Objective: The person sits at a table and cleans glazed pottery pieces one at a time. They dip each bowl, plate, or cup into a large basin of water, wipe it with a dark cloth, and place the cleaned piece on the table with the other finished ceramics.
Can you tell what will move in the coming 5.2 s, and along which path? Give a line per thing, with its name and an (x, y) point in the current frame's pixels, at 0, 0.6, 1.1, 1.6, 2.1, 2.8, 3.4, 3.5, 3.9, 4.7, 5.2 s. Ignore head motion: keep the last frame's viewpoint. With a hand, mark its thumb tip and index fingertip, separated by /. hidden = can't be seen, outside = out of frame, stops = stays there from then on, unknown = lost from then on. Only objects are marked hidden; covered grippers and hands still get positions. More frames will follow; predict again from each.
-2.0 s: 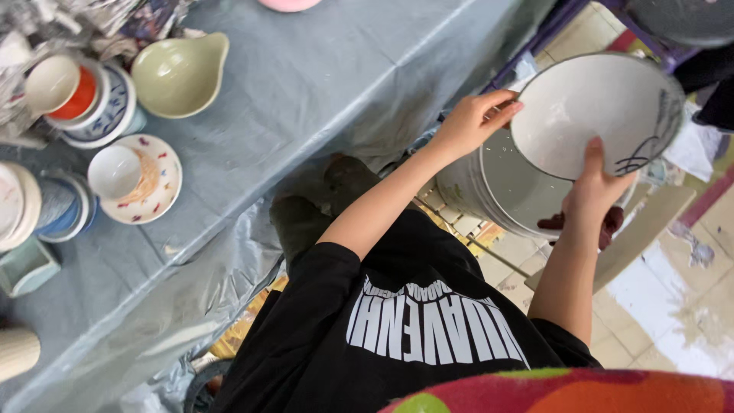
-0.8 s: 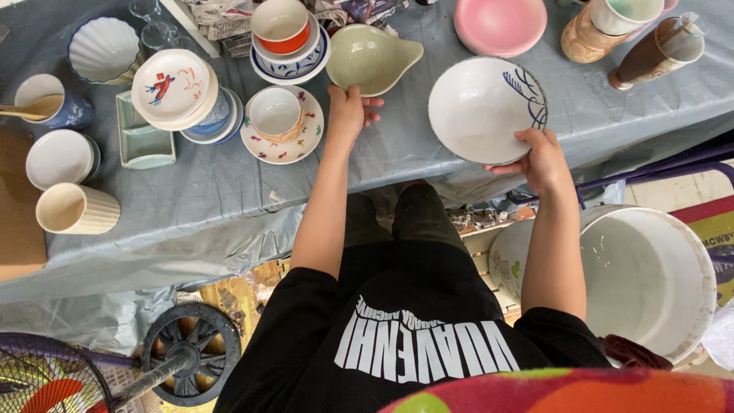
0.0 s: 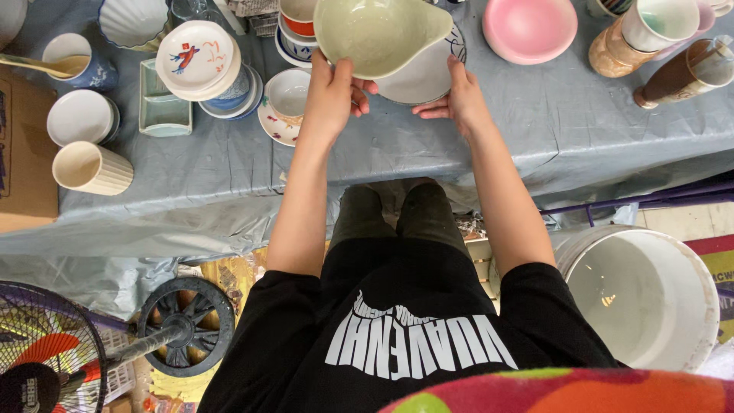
large white bowl with dark blue leaf pattern: (415, 62) (397, 78) stops
olive green spouted bowl: (374, 32) (415, 54) (410, 57) (410, 57) (399, 82) stops
pink plate: (529, 25) (529, 25) (529, 25) (529, 25) (530, 35) (516, 124) (636, 314) (644, 334) (590, 311) (606, 323) (610, 321)
dark maroon cloth: (632, 401) (632, 401) (632, 401) (632, 401) (632, 401) (632, 401) (632, 401) outside (621, 412) (647, 339) (642, 333)
left hand: (346, 57)/(346, 50) (394, 76)/(376, 63) (388, 81)/(375, 68) (423, 101)/(391, 78) (404, 113)/(371, 85) (463, 135)/(463, 124) (596, 283)/(609, 262) (607, 303)/(630, 292) (589, 304)/(599, 301) (622, 297)/(605, 289) (619, 294)/(620, 281)
right hand: (455, 55)/(428, 74) (459, 46)/(456, 49) (449, 38)/(456, 30) (487, 17)/(499, 12) (537, 36)/(527, 56) (530, 145)/(527, 142) (619, 378)/(660, 392) (599, 385)/(647, 401) (586, 396)/(638, 410) (613, 319)/(648, 311) (607, 325)/(628, 310)

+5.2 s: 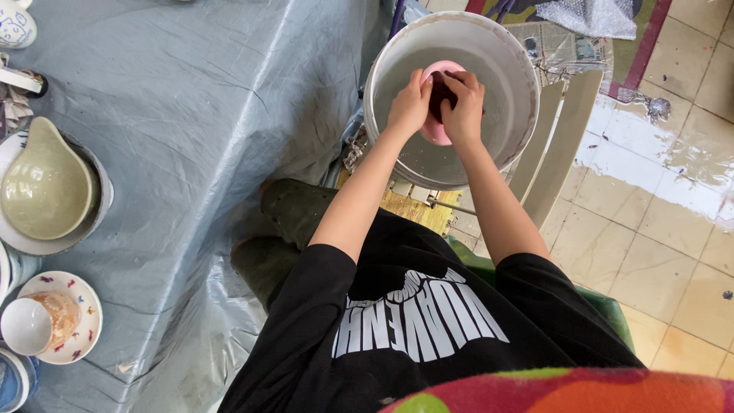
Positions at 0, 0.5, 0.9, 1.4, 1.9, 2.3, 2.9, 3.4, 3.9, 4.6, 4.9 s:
pink plate: (443, 103) (450, 116) (433, 117) (444, 104) (449, 101) (449, 96) (446, 98) (450, 101) (448, 85) stops
dark maroon cloth: (443, 95) (458, 137) (436, 94) (449, 96) (486, 115) (511, 143) (504, 138) (482, 118) (441, 80) (449, 56) (447, 70)
left hand: (431, 76)/(425, 66) (445, 102)/(441, 93) (426, 85)/(419, 82) (433, 77)/(426, 66) (436, 80)/(430, 64) (435, 78)/(430, 63) (435, 79)/(429, 66) (436, 81)/(430, 68) (420, 63)/(416, 61) (429, 69)/(422, 50) (433, 73)/(426, 49)
right hand: (450, 105)/(445, 80) (462, 133)/(455, 108) (438, 104)/(445, 77) (456, 104)/(451, 80) (501, 122)/(507, 94) (519, 163)/(518, 136) (505, 138)/(523, 130) (489, 94)/(503, 90) (434, 93)/(455, 57) (445, 41)/(450, 52) (464, 34)/(461, 56)

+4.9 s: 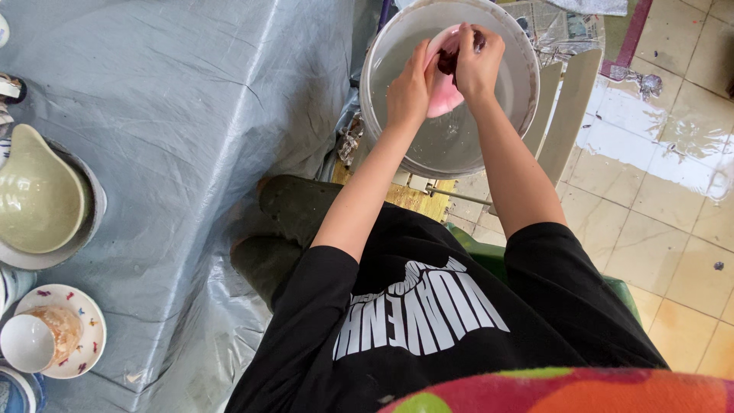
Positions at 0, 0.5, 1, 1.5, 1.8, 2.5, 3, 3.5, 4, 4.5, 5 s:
pink plate: (444, 72) (445, 65) (446, 65) (443, 73) (434, 100) (449, 82) (442, 64) (433, 69) (442, 78) (443, 80) (440, 85)
dark maroon cloth: (454, 57) (489, 54) (470, 65) (484, 70) (473, 101) (439, 62) (428, 72) (483, 71) (469, 77) (524, 87) (554, 91)
left hand: (432, 60)/(425, 35) (429, 56)/(419, 35) (427, 54)/(416, 37) (433, 62)/(424, 41) (426, 97)/(424, 72) (422, 56)/(416, 53) (414, 49)/(407, 40) (417, 54)/(405, 41) (431, 62)/(420, 47) (430, 65)/(418, 50) (428, 66)/(417, 53)
right hand: (465, 18)/(461, 42) (486, 34)/(489, 26) (490, 24)/(470, 37) (489, 33)/(499, 38) (456, 107)/(491, 65) (432, 86)/(442, 54) (426, 87)/(432, 58) (484, 57)/(486, 35) (485, 41)/(478, 49) (519, 81)/(546, 58) (583, 67)/(599, 68)

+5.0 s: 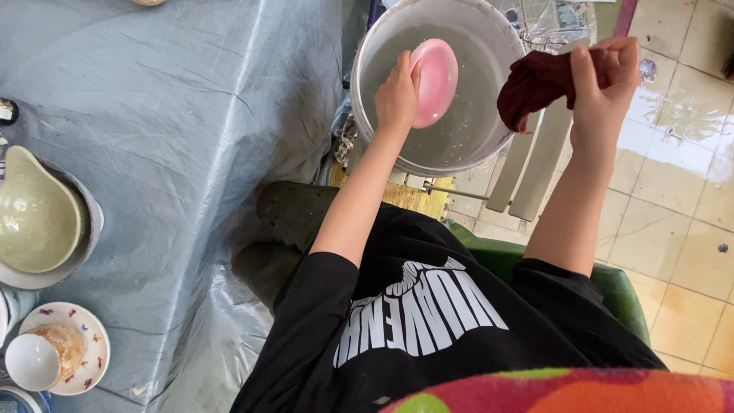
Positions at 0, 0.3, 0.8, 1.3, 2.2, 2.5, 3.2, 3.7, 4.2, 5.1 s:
large white bowl with dark blue leaf pattern: (40, 224) (40, 224) (40, 224) (40, 224) (40, 224) (40, 224) outside (18, 174) (19, 179) (9, 219)
olive green spouted bowl: (33, 221) (33, 221) (33, 221) (33, 221) (33, 221) (33, 221) outside (15, 175) (16, 181) (7, 218)
pink plate: (431, 83) (433, 79) (439, 71) (481, 41) (242, 30) (125, 95) (97, 138) (67, 195) (72, 217) (72, 217)
dark maroon cloth: (542, 85) (496, 115) (488, 102) stops
left hand: (418, 64)/(407, 53) (416, 62)/(406, 51) (421, 58)/(411, 41) (438, 58)/(447, 27) (115, 186)/(111, 181) (53, 232)/(72, 231) (30, 214)/(42, 199) (57, 220)/(66, 203) (34, 236)/(50, 228) (172, 117)/(149, 97)
right hand: (571, 58)/(587, 59) (529, 100)/(541, 95) (535, 103)/(554, 81) (505, 46)/(511, 30) (298, 22)/(297, 19) (163, 60)/(171, 40) (125, 93)/(131, 94) (93, 146)/(116, 157) (98, 154)/(83, 142) outside

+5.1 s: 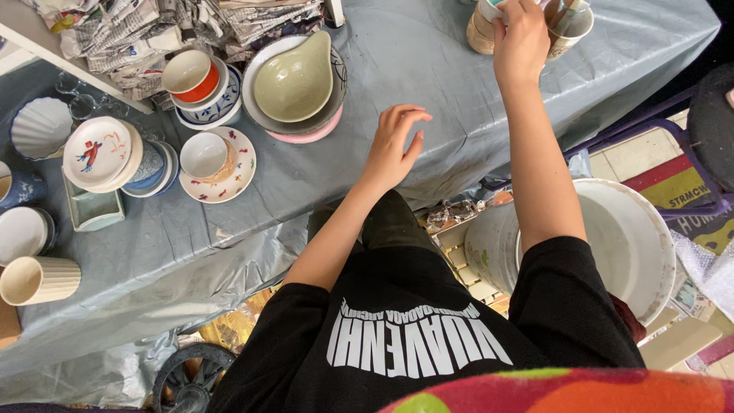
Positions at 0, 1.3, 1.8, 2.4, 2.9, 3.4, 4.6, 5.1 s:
dark maroon cloth: (626, 317) (600, 333) (637, 336) (631, 282) (581, 296) (580, 288) (580, 283) (601, 298)
white cup with turquoise center: (495, 8) (558, 245) (398, 104) (391, 107) (566, 268) (539, 268) (561, 258) (570, 263)
left hand: (420, 135)/(425, 117) (535, 226)/(544, 210) (378, 98)/(379, 95) (375, 116)/(370, 106) (549, 249)/(570, 234) (536, 262)/(543, 248) (575, 246)/(571, 238) (575, 248)/(577, 239)
right hand: (497, 23)/(501, 6) (598, 350)/(628, 346) (672, 337)/(681, 344) (704, 282)/(708, 286) (579, 279)/(601, 280) (575, 274)/(586, 268) (555, 260)/(553, 246) (576, 290)/(571, 278)

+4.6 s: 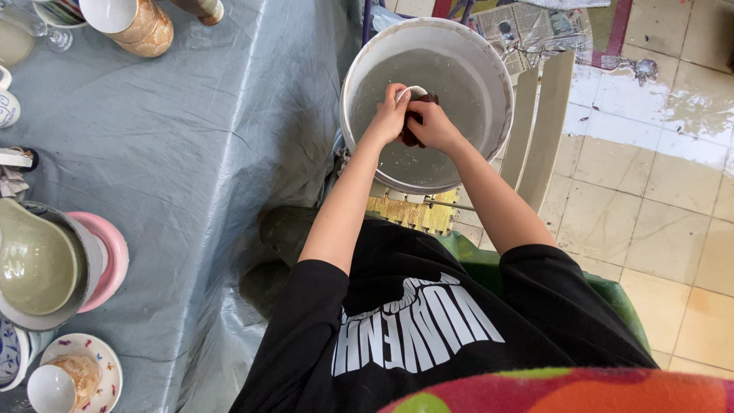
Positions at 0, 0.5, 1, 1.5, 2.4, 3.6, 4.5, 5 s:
dark maroon cloth: (417, 119) (436, 115) (488, 140) (482, 146) (450, 147) stops
white cup with turquoise center: (411, 106) (417, 104) (431, 95) (437, 93) (416, 68) outside (10, 253) (10, 253)
orange patterned cup with white interior: (119, 13) (119, 13) (119, 13) (119, 13) (119, 13) (119, 13) (195, 72) (246, 113)
left hand: (411, 86)/(407, 82) (412, 87)/(409, 78) (409, 103)/(430, 77) (417, 96)/(446, 75) (339, 111)/(327, 79) (125, 288)/(105, 281) (178, 198)/(168, 183) (267, 118)/(261, 103)
right hand: (406, 114)/(395, 105) (441, 118)/(430, 113) (525, 133)/(531, 121) (508, 133)/(526, 121) (425, 65)/(430, 55) (26, 199)/(4, 170) unknown

